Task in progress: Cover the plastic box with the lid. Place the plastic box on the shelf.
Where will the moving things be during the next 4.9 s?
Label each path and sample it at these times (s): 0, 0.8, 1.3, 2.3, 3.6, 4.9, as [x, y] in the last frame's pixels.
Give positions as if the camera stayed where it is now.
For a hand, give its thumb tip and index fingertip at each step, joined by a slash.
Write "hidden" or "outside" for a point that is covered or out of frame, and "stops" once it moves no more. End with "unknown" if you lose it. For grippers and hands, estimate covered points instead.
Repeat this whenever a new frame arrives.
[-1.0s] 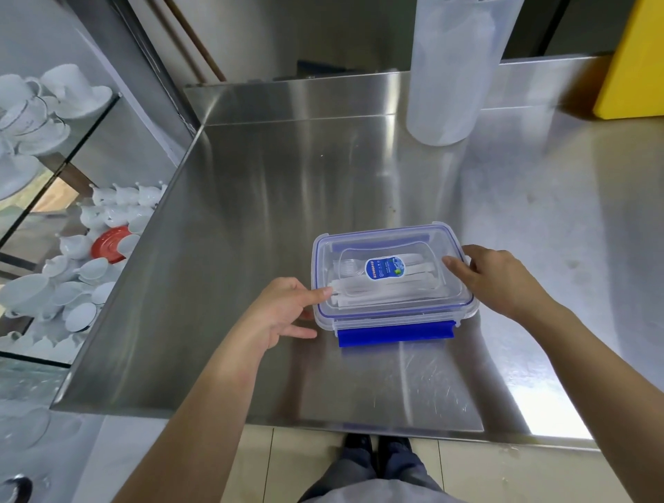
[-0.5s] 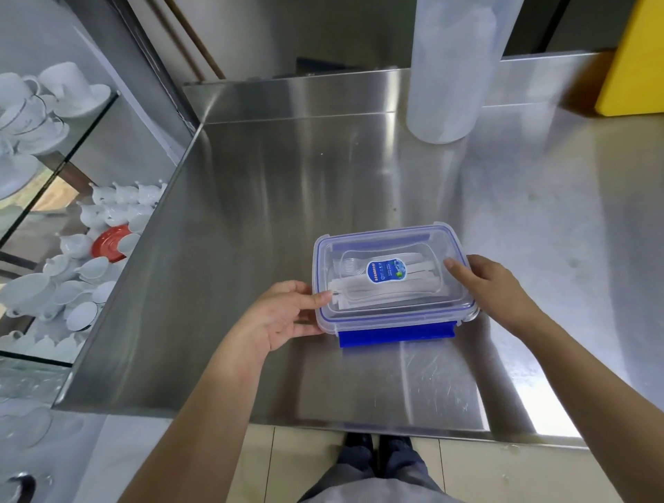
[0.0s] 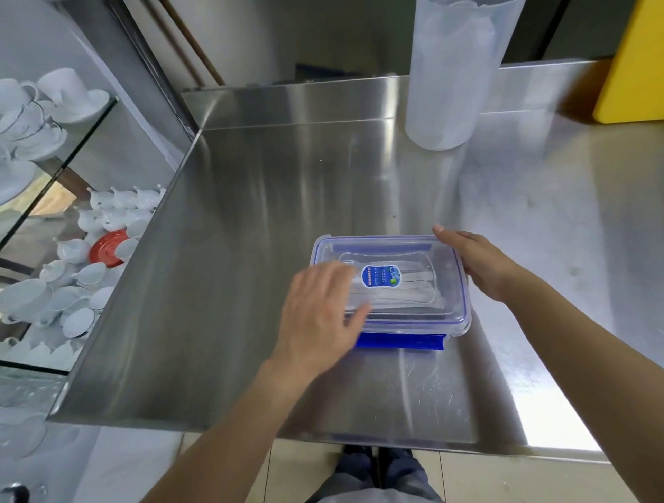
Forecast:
clear plastic box: [392, 297] [387, 290] [387, 290] [353, 262] outside outside
clear lid with blue clips: [388, 279] [385, 279] [386, 279] [352, 244] outside outside
left hand: [367, 298]/[351, 267] [382, 335]/[387, 303] [376, 337]/[384, 309] [297, 306]/[288, 257] outside outside
right hand: [432, 226]/[426, 242] [412, 243]/[406, 234] [416, 239]/[408, 234] [399, 313]/[402, 271] outside outside

